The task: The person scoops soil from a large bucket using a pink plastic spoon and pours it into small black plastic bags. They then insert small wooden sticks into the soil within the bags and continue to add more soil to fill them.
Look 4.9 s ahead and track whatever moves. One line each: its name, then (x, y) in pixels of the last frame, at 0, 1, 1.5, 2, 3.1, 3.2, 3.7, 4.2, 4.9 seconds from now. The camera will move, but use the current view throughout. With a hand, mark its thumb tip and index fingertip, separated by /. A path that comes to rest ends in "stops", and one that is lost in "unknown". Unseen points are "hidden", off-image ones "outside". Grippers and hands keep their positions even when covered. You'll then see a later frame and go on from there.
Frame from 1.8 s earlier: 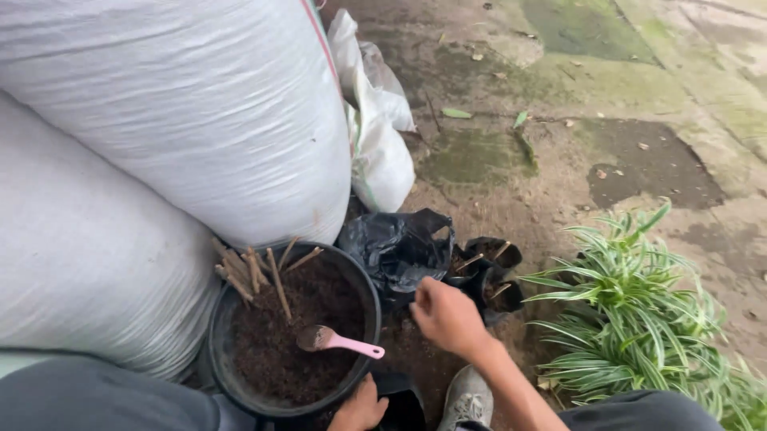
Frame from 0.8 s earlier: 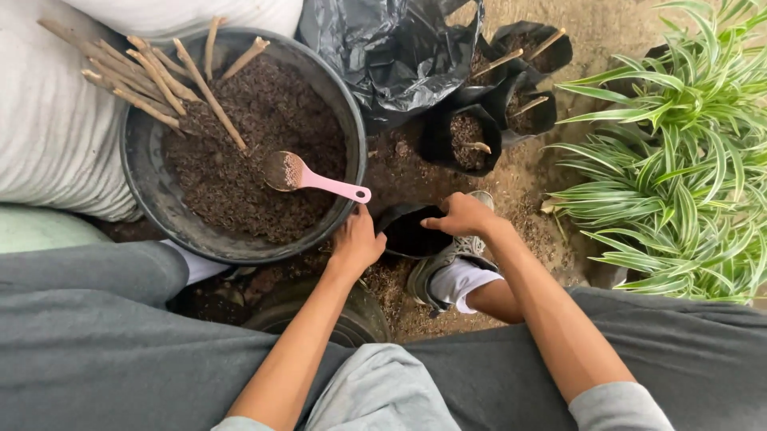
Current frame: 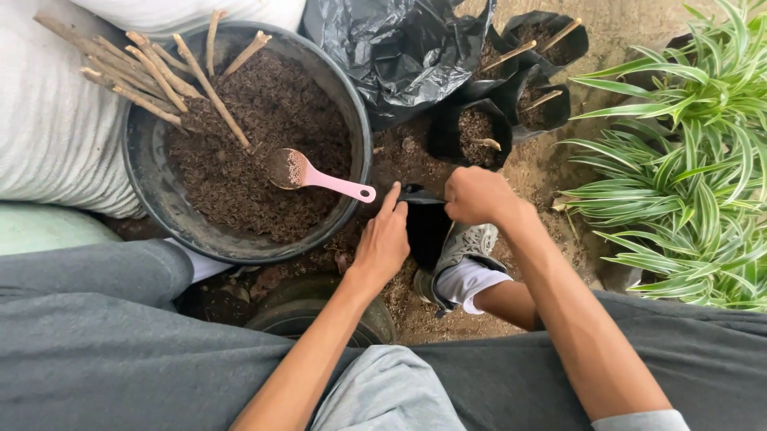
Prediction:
pink plastic spoon: (315, 177) (315, 177) (315, 177) (315, 177) (315, 177) (315, 177) (307, 163) (220, 131) (229, 181)
small black plastic planting bag: (425, 227) (417, 200) (420, 212) (416, 206) (400, 221) (397, 233) stops
left hand: (397, 227)/(404, 205) (389, 225)/(382, 190) (403, 242)/(386, 217) (399, 219)/(386, 203) (393, 237)/(383, 219) (391, 234)/(378, 212) (359, 256)/(351, 242) (208, 252)/(188, 256) (200, 263)/(184, 260)
right hand: (450, 211)/(455, 207) (449, 204)/(451, 202) (463, 199)/(468, 205) (438, 209)/(463, 225) (277, 124)/(295, 125) (265, 143)/(282, 140) (330, 167)/(348, 161) (260, 146)/(260, 132) (264, 184)/(261, 177)

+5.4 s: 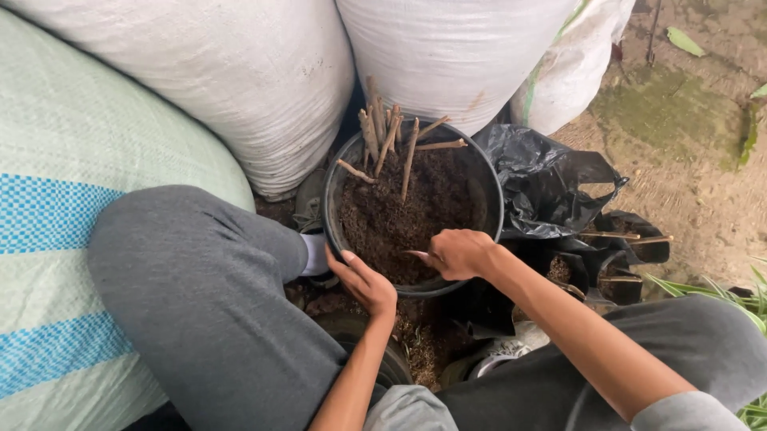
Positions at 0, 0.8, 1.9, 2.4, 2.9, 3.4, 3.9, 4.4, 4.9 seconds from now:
pink plastic spoon: (423, 256) (399, 247) (420, 226) (513, 246) (556, 318) (487, 295) (551, 285) (468, 235) (480, 209)
left hand: (346, 249)/(325, 241) (353, 252)/(334, 240) (359, 252)/(339, 243) (465, 234)/(468, 209) (475, 332)/(450, 302) (480, 337)/(463, 281) (478, 323)/(462, 270) (473, 315)/(455, 275) (447, 313)/(431, 297)
right hand: (421, 253)/(451, 269) (400, 245)/(418, 263) (419, 215)/(442, 238) (521, 245)/(539, 272) (558, 317)/(562, 343) (497, 312)/(502, 307) (564, 298)/(577, 307) (487, 240)/(500, 238) (417, 162)/(426, 157)

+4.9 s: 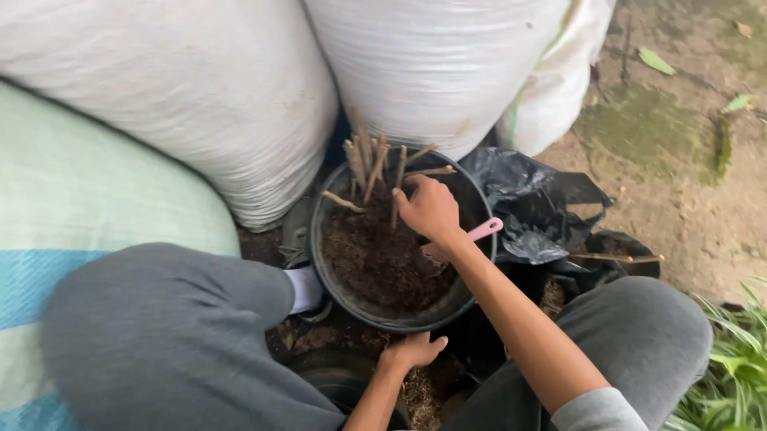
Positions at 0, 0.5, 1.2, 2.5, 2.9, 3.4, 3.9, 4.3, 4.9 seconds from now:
pink plastic spoon: (465, 239) (465, 239) (465, 239) (465, 239) (465, 239) (465, 239) (465, 239) (447, 261) (433, 240)
small black plastic planting bag: (477, 345) (477, 345) (489, 331) (471, 321) (472, 317) (468, 319) (474, 341) stops
wooden stick cutting: (398, 187) (388, 200) (565, 326) (482, 333) (475, 326) (476, 324) (483, 341) stops
left hand: (441, 341)/(424, 324) (448, 348)/(431, 329) (479, 331)/(457, 305) (450, 317)/(445, 294) (453, 315)/(447, 291) (460, 317)/(445, 295) (493, 335)/(464, 305) (415, 301)/(407, 289) (384, 302)/(359, 283)
right hand: (399, 195)/(408, 188) (391, 191)/(396, 198) (561, 325)/(566, 326) (485, 338)/(479, 328) (478, 334)/(475, 325) (479, 349)/(489, 335) (527, 261)/(529, 253) (449, 256)/(464, 247) (449, 233)/(465, 230)

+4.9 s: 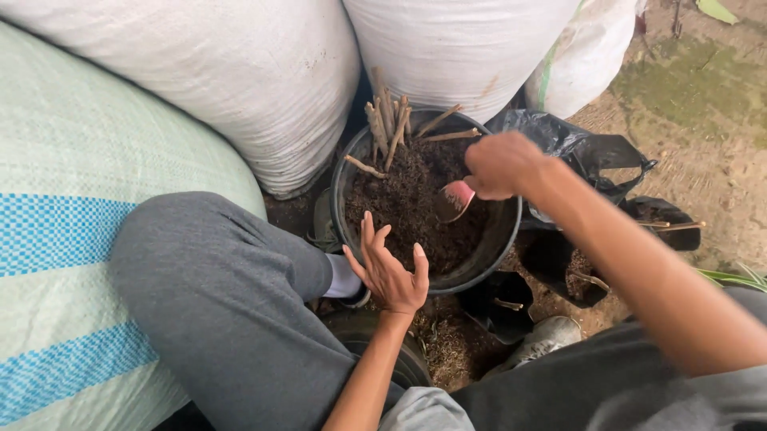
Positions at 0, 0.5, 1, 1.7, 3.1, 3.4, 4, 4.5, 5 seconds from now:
pink plastic spoon: (461, 194) (439, 213) (433, 219) (458, 228) (537, 221) (581, 275) (525, 313) (526, 296) (501, 275)
wooden stick cutting: (508, 304) (508, 304) (508, 304) (508, 304) (508, 304) (508, 304) (489, 282) (485, 283) (483, 282)
left hand: (414, 242)/(391, 225) (415, 242)/(388, 220) (415, 245)/(389, 224) (413, 242)/(389, 218) (499, 320)/(477, 316) (491, 301)/(482, 296) (504, 277)/(497, 276) (497, 282)/(496, 282) (495, 280)/(493, 282)
right hand: (478, 186)/(493, 184) (435, 217)/(464, 205) (434, 226)/(455, 219) (470, 236)/(480, 239) (545, 228)/(535, 236) (591, 287)/(578, 290) (531, 324)/(527, 336) (529, 304)/(532, 321) (516, 300)/(516, 285)

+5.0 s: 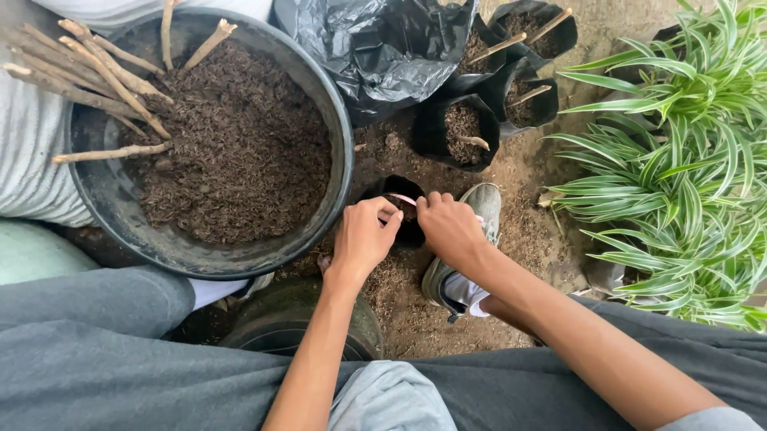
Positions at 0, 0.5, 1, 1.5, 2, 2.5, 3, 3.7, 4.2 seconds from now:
pink plastic spoon: (406, 201) (416, 210) (407, 207) (415, 209) (409, 226) (423, 195) (402, 197) (400, 201) (428, 221)
wooden stick cutting: (391, 218) (389, 219) (392, 220) (393, 221) (394, 223) (396, 217) (399, 220) (401, 218) (412, 217)
left hand: (396, 219)/(397, 218) (395, 219)/(396, 218) (398, 221)/(399, 219) (401, 222)/(402, 219) (400, 223)/(399, 221) (401, 220)/(391, 224) (403, 220)/(388, 228) (407, 222)/(388, 226) (419, 219)/(395, 218)
right hand: (434, 218)/(429, 201) (442, 221)/(442, 216) (432, 238)/(429, 217) (432, 235)/(431, 229) (414, 230)/(426, 245) (433, 196)/(441, 195) (416, 196)/(412, 198) (415, 203)/(420, 198) (442, 218)/(436, 219)

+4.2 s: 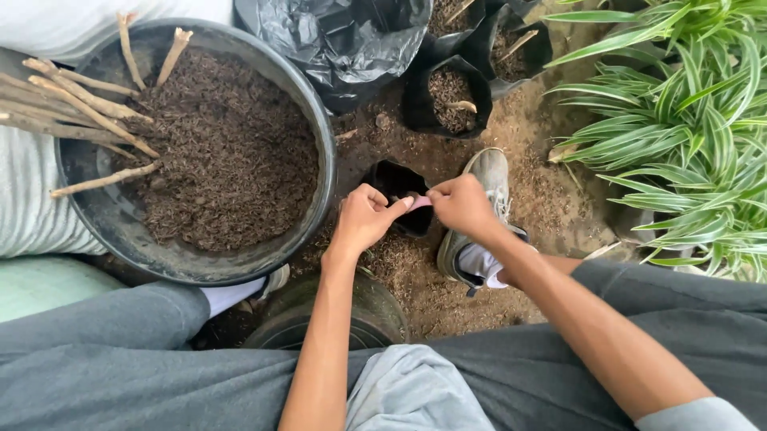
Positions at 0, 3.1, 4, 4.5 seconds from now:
pink plastic spoon: (418, 202) (262, 218) (327, 168) (475, 170)
wooden stick cutting: (401, 201) hidden (373, 258) (423, 214)
left hand: (405, 203)/(383, 205) outside (272, 227)/(313, 237) (469, 245)/(468, 227)
right hand: (431, 197)/(426, 199) (277, 221)/(290, 218) (362, 174)/(355, 178) (497, 177)/(485, 180)

